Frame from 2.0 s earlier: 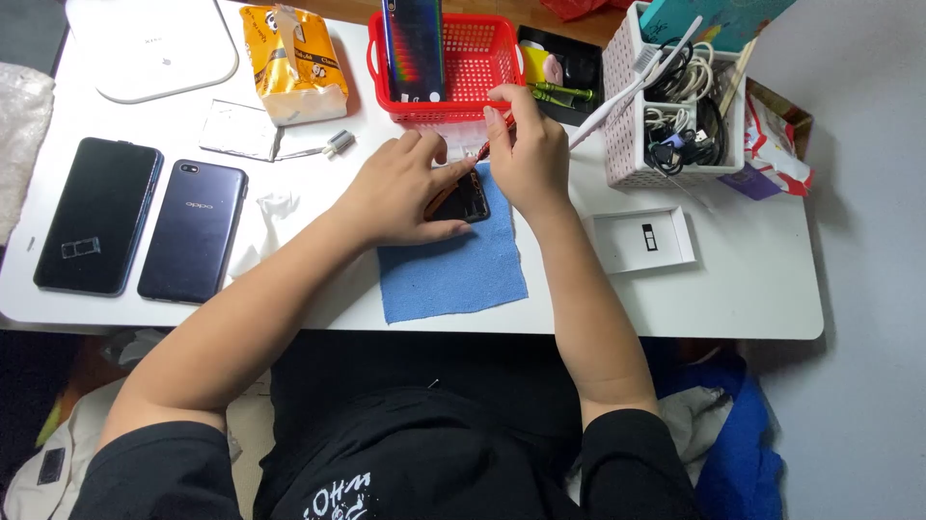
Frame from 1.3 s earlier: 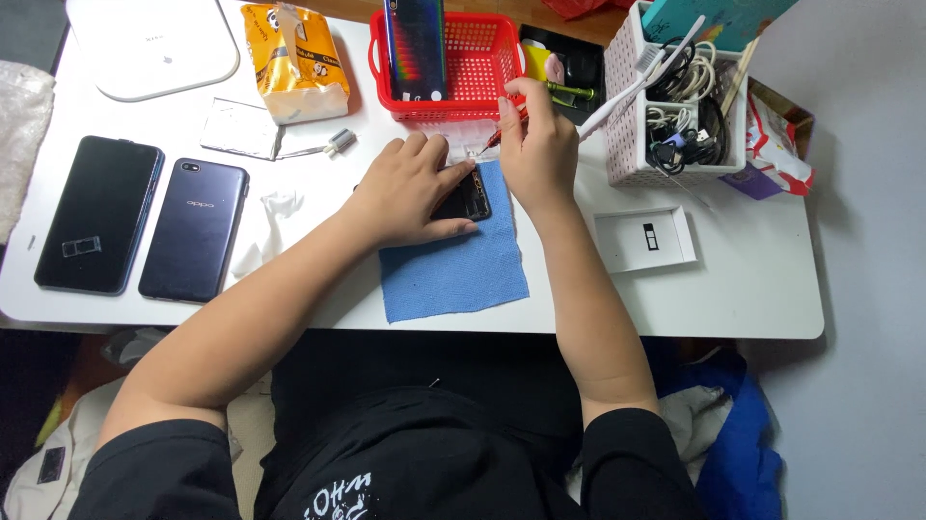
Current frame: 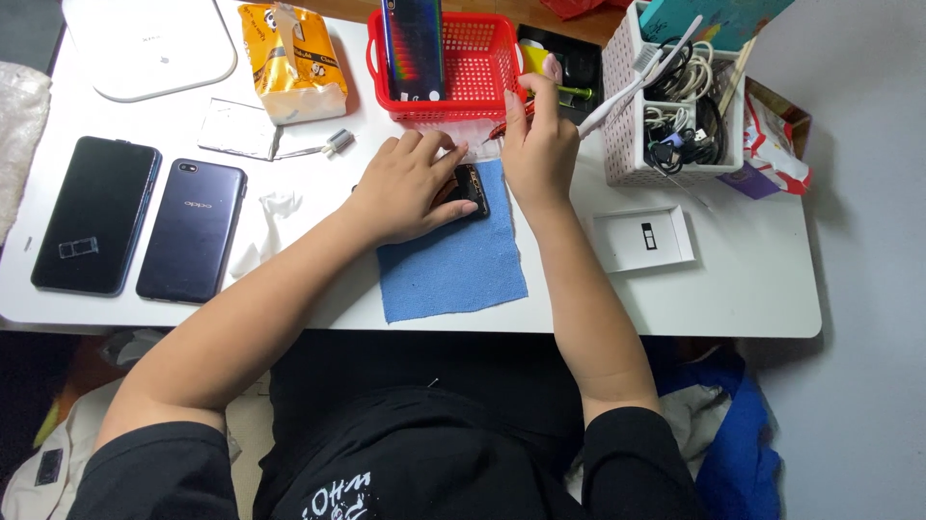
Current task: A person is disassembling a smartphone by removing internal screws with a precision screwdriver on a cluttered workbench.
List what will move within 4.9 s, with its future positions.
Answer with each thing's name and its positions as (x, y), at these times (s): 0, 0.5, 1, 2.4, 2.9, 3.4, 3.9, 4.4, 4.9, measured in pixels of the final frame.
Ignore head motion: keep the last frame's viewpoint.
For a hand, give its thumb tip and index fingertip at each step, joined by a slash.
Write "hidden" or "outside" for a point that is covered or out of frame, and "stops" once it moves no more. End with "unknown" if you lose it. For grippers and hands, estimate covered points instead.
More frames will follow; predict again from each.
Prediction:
red precision screwdriver: (509, 123) (500, 135) (497, 135) (494, 135) (498, 138) (498, 136) stops
left hand: (475, 208)/(463, 144) (463, 209)/(435, 161) (455, 198)/(421, 170) (455, 198)/(424, 169) (453, 199)/(424, 170) (456, 204)/(422, 170) (461, 212)/(422, 172) (463, 214)/(423, 173) (463, 226)/(424, 174)
right hand: (514, 97)/(521, 85) (505, 104)/(499, 99) (499, 106)/(497, 99) (491, 108)/(494, 100) (463, 125)/(483, 85) (464, 125)/(482, 102) (461, 132)/(473, 101) (467, 140)/(463, 103) (478, 144)/(458, 104)

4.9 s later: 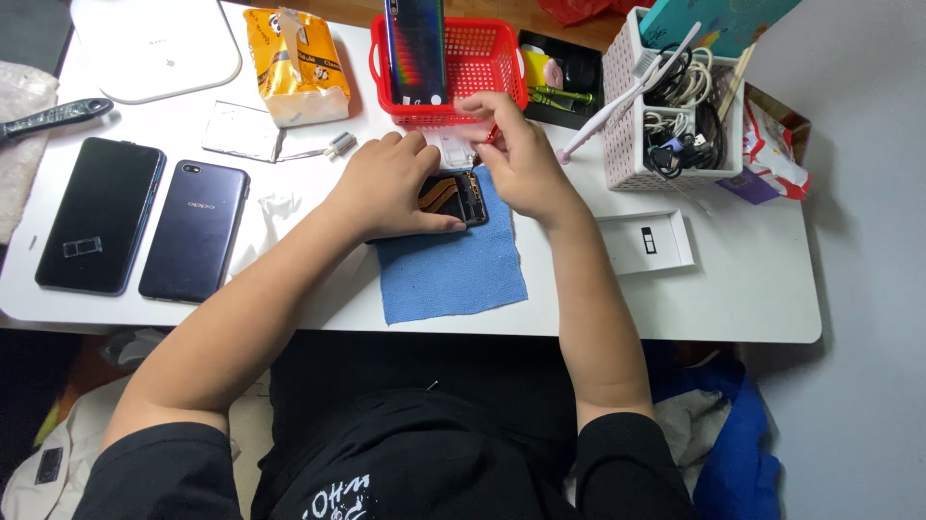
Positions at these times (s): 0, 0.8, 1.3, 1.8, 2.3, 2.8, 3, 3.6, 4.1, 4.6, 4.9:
left hand: (463, 229)/(425, 176) (461, 230)/(424, 175) (462, 230)/(427, 172) (461, 228)/(426, 172) (458, 229)/(423, 173) (448, 217)/(408, 165) (443, 213)/(407, 165) stops
right hand: (479, 147)/(460, 107) (488, 118)/(510, 113) (479, 127)/(502, 128) (479, 125)/(502, 126) (490, 120)/(508, 125) (483, 132)/(499, 136) (480, 139)/(488, 143) (478, 142)/(486, 146) stops

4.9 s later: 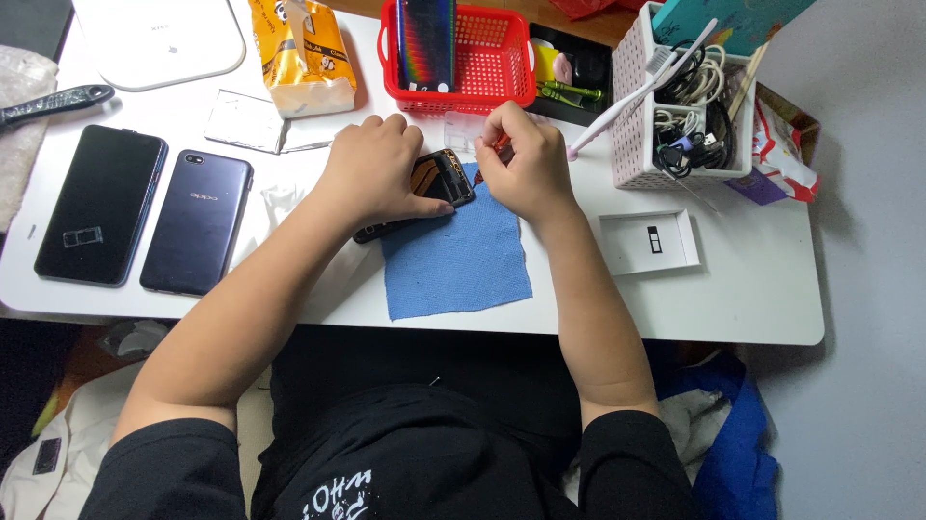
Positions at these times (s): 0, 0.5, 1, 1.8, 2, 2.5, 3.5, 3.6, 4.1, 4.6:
right hand: (482, 139)/(488, 144) (483, 138)/(489, 143) (480, 139)/(486, 144) (469, 158)/(449, 124) (459, 151)/(463, 132) (451, 152)/(460, 121) (473, 158)/(455, 107) (473, 158)/(461, 107) (465, 158)/(462, 112) (464, 153)/(471, 120)

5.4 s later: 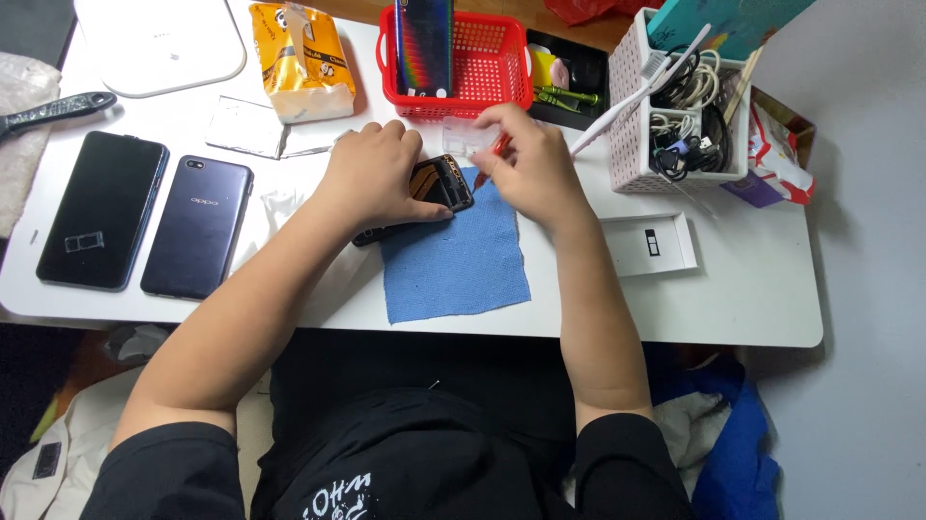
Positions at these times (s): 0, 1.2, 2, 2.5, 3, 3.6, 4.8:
red precision screwdriver: (495, 153) (500, 135) (505, 134) (504, 136) (525, 124) (522, 128) (495, 148)
left hand: (445, 209)/(408, 160) (446, 211)/(409, 160) (455, 169)/(445, 151) (453, 165)/(444, 162) (441, 135)/(447, 134) (443, 139)/(449, 140) (434, 123)/(444, 131)
right hand: (471, 159)/(476, 127) (473, 129)/(492, 129) (484, 125)/(510, 120) (480, 127)/(503, 124) (527, 106)/(545, 108) (527, 109)/(544, 114) (482, 140)/(504, 146)

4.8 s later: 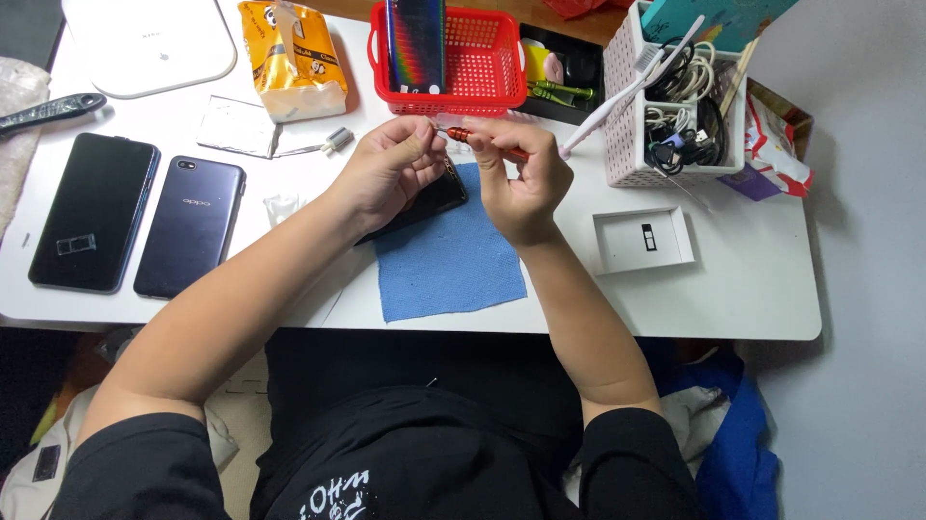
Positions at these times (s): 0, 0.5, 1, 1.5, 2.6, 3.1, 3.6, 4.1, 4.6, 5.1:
red precision screwdriver: (486, 144) (510, 125) (490, 130) (473, 139) (461, 137) (461, 142) stops
left hand: (427, 120)/(437, 128) (403, 93)/(442, 117) (412, 157)/(414, 160) (410, 157)/(412, 161) (415, 155)/(413, 158) stops
right hand: (473, 137)/(496, 142) (508, 118)/(525, 117) (480, 117)/(489, 88) (456, 132)/(462, 107) (452, 145)/(439, 95) (451, 151)/(439, 85) (451, 149)/(443, 85) (443, 144)/(445, 95) (437, 154)/(444, 104) (430, 155)/(441, 105)

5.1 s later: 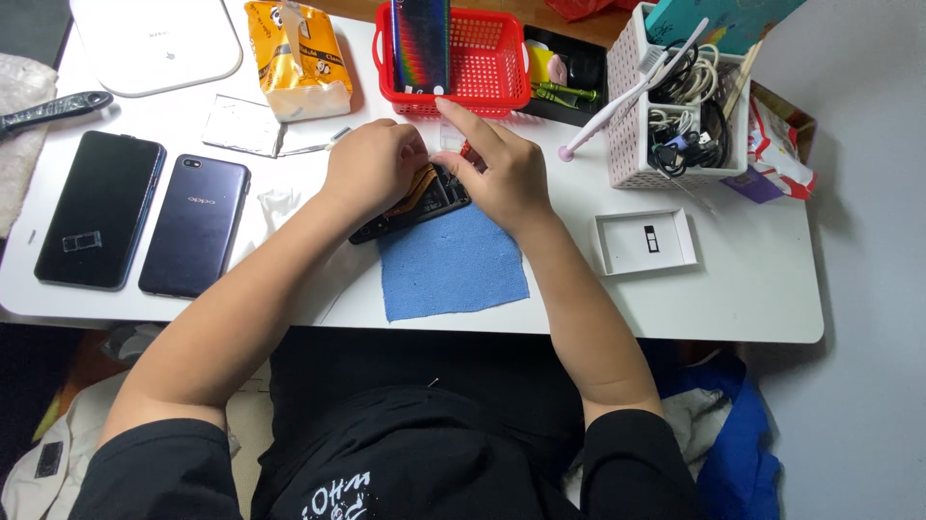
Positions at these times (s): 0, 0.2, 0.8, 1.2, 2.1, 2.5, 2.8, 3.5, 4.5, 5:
red precision screwdriver: (466, 147) (462, 143) (466, 143) (489, 135) (490, 137) (490, 137) (489, 139) (493, 132) (495, 133) (518, 125)
left hand: (422, 154)/(417, 158) (419, 156)/(419, 157) (420, 161)/(419, 152) (420, 162)/(417, 154) (419, 161)/(418, 153) (417, 162)/(417, 154) (419, 161)/(418, 153) (418, 161)/(418, 154) (441, 158)/(438, 152) (423, 110)/(428, 117)
right hand: (434, 155)/(446, 105) (454, 158)/(436, 94) (453, 149)/(443, 107) (463, 123)/(481, 118) (460, 129)/(479, 132) (459, 129)/(476, 132) (459, 128)/(476, 131) (466, 124)/(484, 127) (476, 120)/(494, 119) (524, 115)/(539, 113)

